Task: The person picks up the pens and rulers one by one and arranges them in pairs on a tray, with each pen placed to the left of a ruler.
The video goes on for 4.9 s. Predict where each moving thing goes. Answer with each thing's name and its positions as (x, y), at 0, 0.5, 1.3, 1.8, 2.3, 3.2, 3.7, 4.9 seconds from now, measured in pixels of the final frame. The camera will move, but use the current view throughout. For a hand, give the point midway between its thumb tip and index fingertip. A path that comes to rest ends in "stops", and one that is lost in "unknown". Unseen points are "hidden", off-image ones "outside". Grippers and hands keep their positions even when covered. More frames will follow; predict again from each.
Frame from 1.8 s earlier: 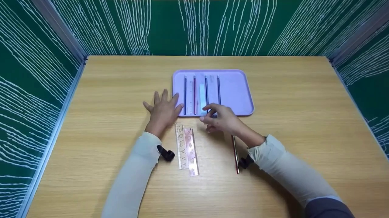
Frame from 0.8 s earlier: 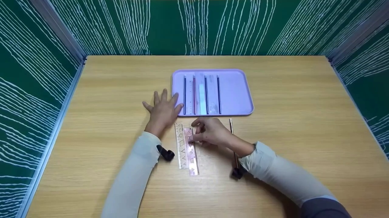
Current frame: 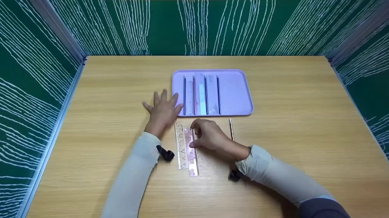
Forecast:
pink patterned ruler: (191, 152) (193, 154) (204, 146) (211, 136) (219, 126) (228, 107) (228, 101) (225, 97)
right hand: (198, 137) (201, 137) (208, 127) (215, 117) (224, 108) (236, 91) (237, 84) (235, 82)

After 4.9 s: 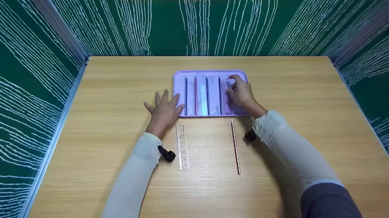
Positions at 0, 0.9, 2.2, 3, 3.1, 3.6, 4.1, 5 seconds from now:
red pencil: (235, 147) (235, 147) (235, 147) (236, 148) (236, 148) (238, 150) (238, 151) (243, 136)
right hand: (237, 82) (235, 84) (240, 116) (240, 130) (241, 132) (244, 137) (243, 139) (245, 123)

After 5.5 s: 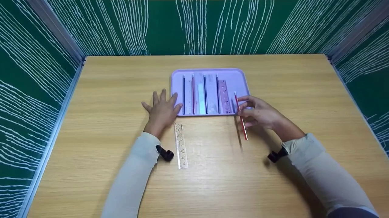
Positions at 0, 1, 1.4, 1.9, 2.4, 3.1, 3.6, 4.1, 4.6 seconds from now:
red pencil: (241, 116) (236, 95) (235, 93) (232, 93) stops
right hand: (246, 106) (242, 85) (242, 83) (240, 84) (238, 86) (242, 85) (225, 93) (208, 112) (198, 122)

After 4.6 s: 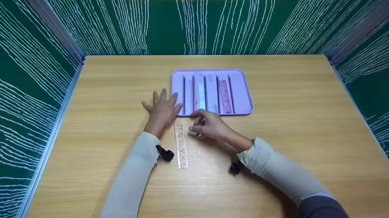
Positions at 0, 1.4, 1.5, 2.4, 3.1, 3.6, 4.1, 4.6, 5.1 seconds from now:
clear stencil ruler: (181, 145) (183, 145) (184, 145) (201, 139) (218, 126) (231, 111) (242, 97) (240, 93) (240, 93)
right hand: (198, 122) (190, 131) (191, 131) (207, 121) (226, 108) (239, 97) (248, 84) (248, 78) (248, 82)

